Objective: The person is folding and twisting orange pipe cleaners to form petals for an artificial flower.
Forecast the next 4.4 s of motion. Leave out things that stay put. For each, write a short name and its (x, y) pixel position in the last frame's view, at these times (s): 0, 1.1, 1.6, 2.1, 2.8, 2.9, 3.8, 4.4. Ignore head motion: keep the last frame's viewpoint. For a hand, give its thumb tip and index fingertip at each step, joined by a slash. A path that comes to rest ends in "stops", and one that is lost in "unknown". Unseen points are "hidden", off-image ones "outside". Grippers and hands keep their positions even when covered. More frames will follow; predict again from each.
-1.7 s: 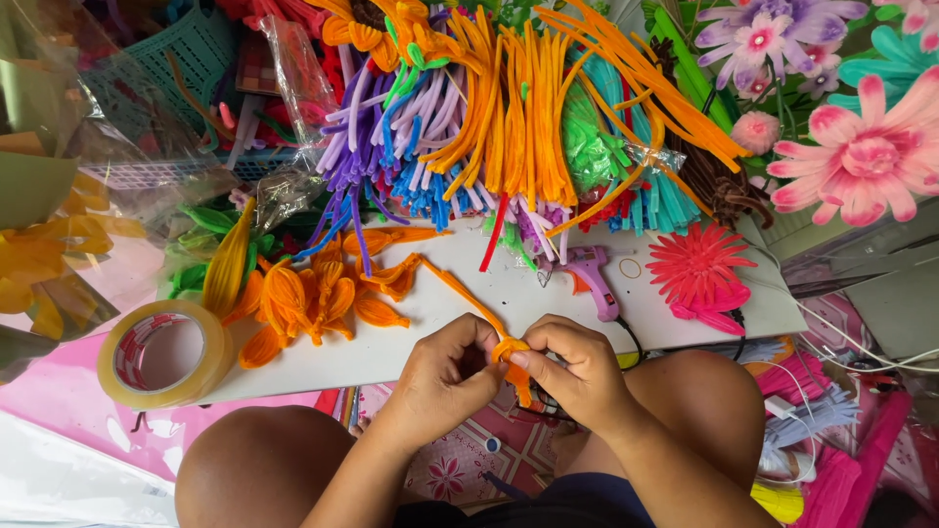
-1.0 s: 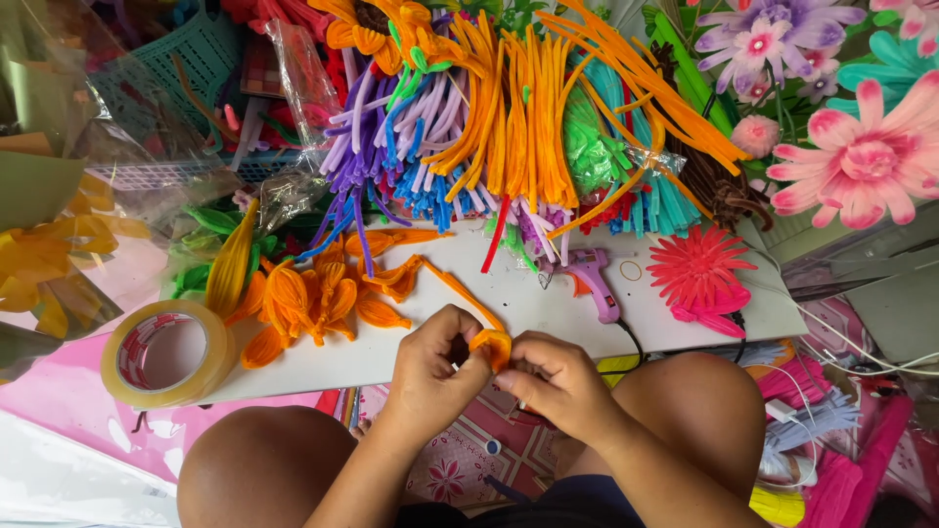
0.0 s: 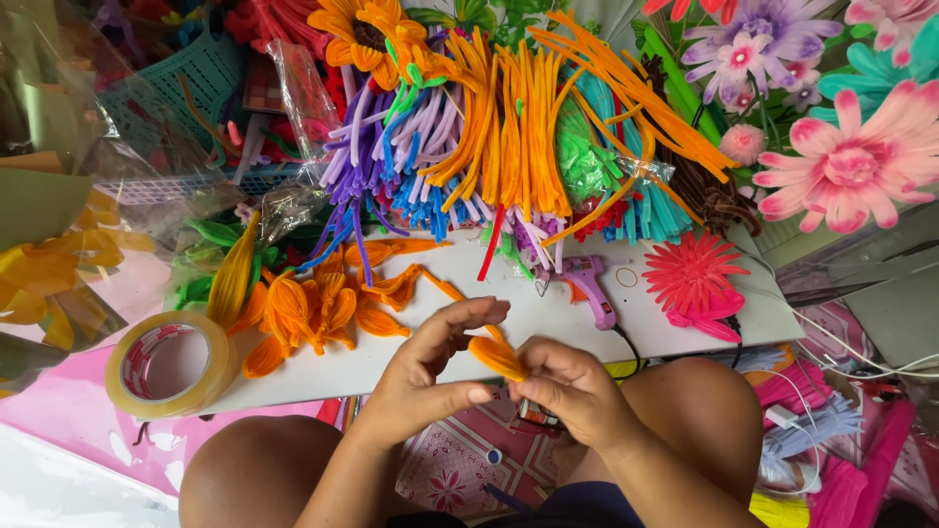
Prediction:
orange pipe cleaner petal: (497, 358) (500, 376) (498, 375) (496, 376) (513, 365) (511, 366) (518, 398) (507, 373)
left hand: (491, 399)/(491, 306) (488, 364)/(496, 370) (482, 362)/(490, 367) (485, 368)/(496, 352) (503, 377)/(491, 384) (500, 381)/(489, 387) (500, 401)/(496, 401) (508, 361)/(509, 363)
right hand: (524, 387)/(519, 384) (521, 389)/(511, 367) (523, 390)/(507, 367) (524, 399)/(519, 395) (519, 395)/(500, 417) (519, 395)/(505, 414) (546, 377)/(529, 370) (527, 360)/(537, 363)

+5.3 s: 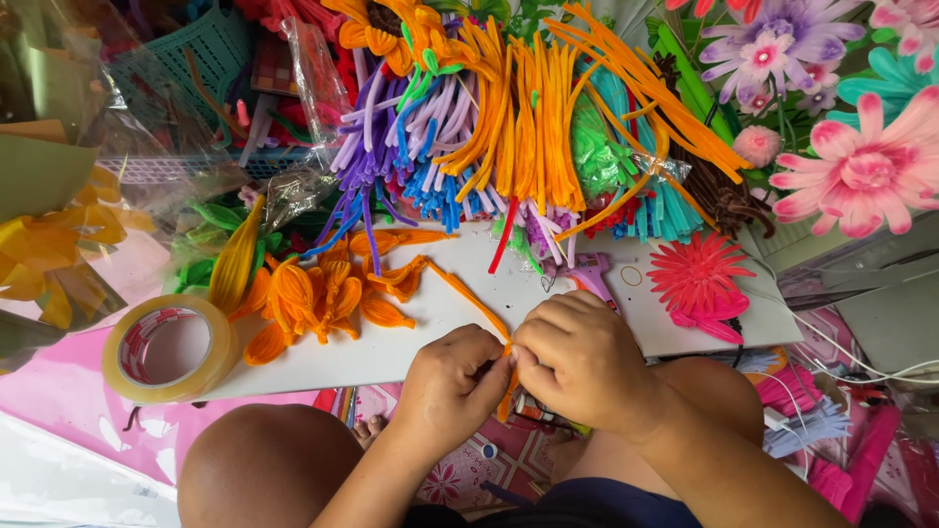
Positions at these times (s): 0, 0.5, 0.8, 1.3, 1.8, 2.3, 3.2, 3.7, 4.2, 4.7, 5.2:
orange pipe cleaner petal: (509, 381) (513, 373) (516, 375) (516, 346) (505, 364) (506, 367) (513, 357) (518, 355) (514, 358) (503, 339) (529, 315)
left hand: (505, 365)/(501, 368) (509, 361)/(499, 374) (511, 360)/(500, 376) (475, 339)/(497, 328) (494, 359)/(494, 369) (496, 363)/(498, 370) (503, 366)/(501, 368) (502, 379)/(504, 374) (516, 394)/(504, 391) (512, 364)/(497, 368) (528, 335)/(521, 335)
right hand: (522, 349)/(522, 351) (531, 358)/(534, 359) (539, 356)/(538, 361) (524, 377)/(526, 361) (538, 369)/(526, 353) (527, 377)/(526, 355) (520, 385)/(524, 389) (533, 375)/(522, 366) (526, 379)/(510, 370) (517, 335)/(507, 345) (542, 302)/(533, 315)

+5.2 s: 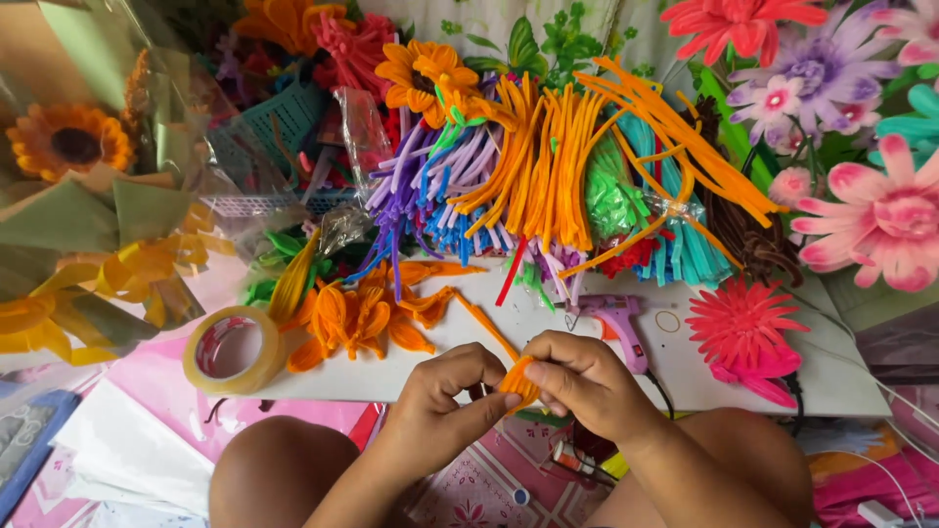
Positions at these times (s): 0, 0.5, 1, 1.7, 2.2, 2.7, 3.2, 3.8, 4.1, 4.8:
orange pipe cleaner petal: (519, 383) (502, 373) (494, 378) (499, 385) (487, 387) (489, 402) (488, 399) (492, 396) (489, 390) hidden
left hand: (513, 404)/(505, 404) (501, 399)/(491, 403) (483, 378)/(473, 377) (471, 388)/(477, 380) (480, 415)/(482, 405) (472, 408)/(470, 409) (482, 414)/(494, 417) (484, 414)/(498, 419) (483, 409)/(497, 412) (412, 304)/(418, 289)
right hand: (535, 370)/(526, 382) (519, 367)/(491, 357) (500, 361)/(494, 319) (508, 373)/(493, 340) (490, 366)/(456, 387) (487, 380)/(478, 409) (506, 380)/(489, 378) (517, 363)/(489, 365) (506, 359)/(489, 361) (508, 376)/(489, 369)

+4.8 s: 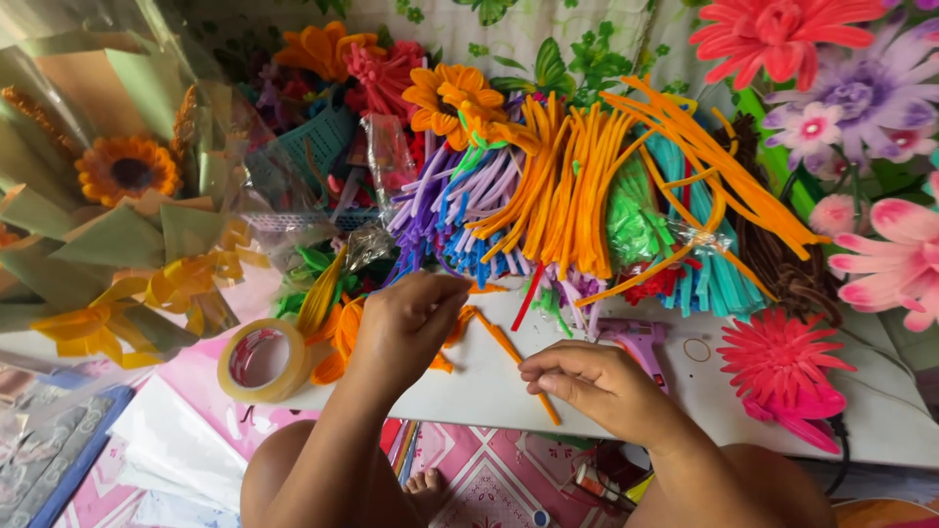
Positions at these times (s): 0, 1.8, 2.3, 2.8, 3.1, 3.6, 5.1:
long orange pipe cleaner: hidden (483, 408) (495, 285) (520, 264) (540, 254) (514, 270) (505, 344)
right hand: (547, 383)/(528, 374) (652, 367)/(640, 354) (642, 353)/(640, 338) (561, 370)/(556, 364) (560, 368)/(558, 366) (556, 375)/(551, 374) (575, 395)/(567, 371)

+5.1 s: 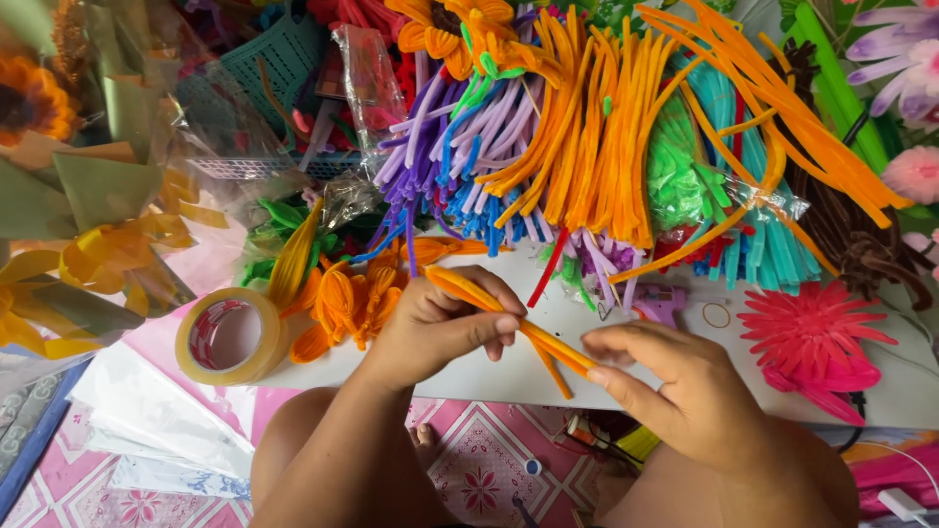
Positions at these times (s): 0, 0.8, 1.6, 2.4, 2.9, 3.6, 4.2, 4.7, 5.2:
long orange pipe cleaner: (516, 321) (555, 375) (566, 356) (560, 336) (533, 310) (531, 317) (555, 346) (518, 336) (486, 311)
left hand: (510, 324)/(514, 313) (543, 371)/(544, 371) (553, 355)/(553, 357) (560, 320)/(556, 326) (521, 296)/(520, 297) (523, 310)/(515, 313) (549, 329)/(546, 340) (538, 327)/(538, 356) (507, 311)/(493, 347)
right hand: (604, 379)/(592, 349) (573, 377)/(572, 379) (584, 360)/(581, 362) (570, 331)/(563, 341) (548, 360)/(534, 372) (562, 364)/(545, 359) (548, 369)/(534, 385) (541, 379)/(529, 366) (534, 313)/(543, 314)

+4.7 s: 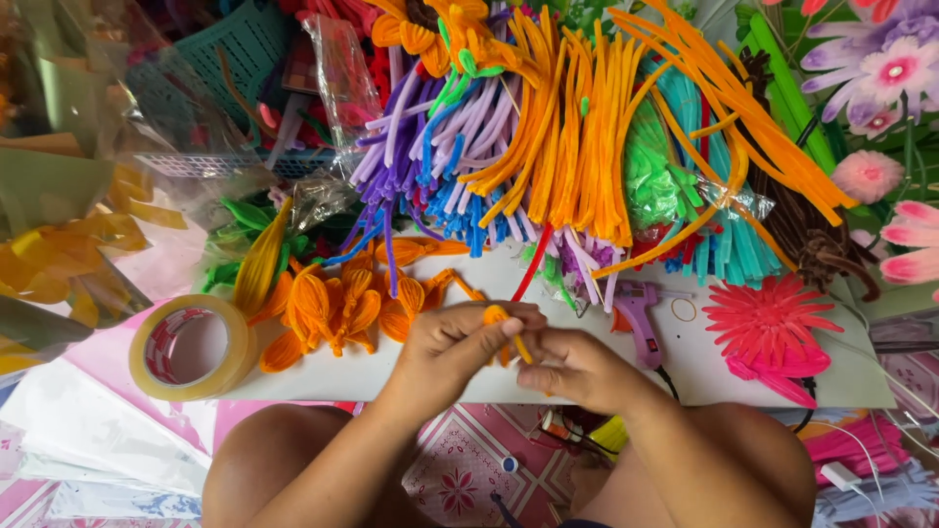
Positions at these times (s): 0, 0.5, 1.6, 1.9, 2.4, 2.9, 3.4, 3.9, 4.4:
long orange pipe cleaner: (503, 329) (470, 306) (484, 302) (489, 299) (492, 298) (517, 315) (500, 304) (505, 311) (552, 362)
short orange pipe cleaner piece: (468, 289) hidden (526, 370) (530, 369) (533, 367) (530, 347) (522, 318) (511, 314) (567, 384)
left hand: (522, 318)/(523, 347) (492, 305)/(479, 341) (483, 316)/(502, 285) (496, 310)/(507, 296) (492, 313)/(509, 286) (516, 322)/(527, 297) (498, 311)/(509, 288) (495, 316)/(503, 295) (542, 381)/(541, 371)
right hand: (521, 370)/(508, 358) (506, 308)/(514, 309) (519, 361)/(503, 391) (521, 356)/(505, 387) (525, 354)/(508, 386) (522, 344)/(509, 365) (584, 336)/(556, 330) (614, 327)/(577, 338) (566, 335)/(549, 323)

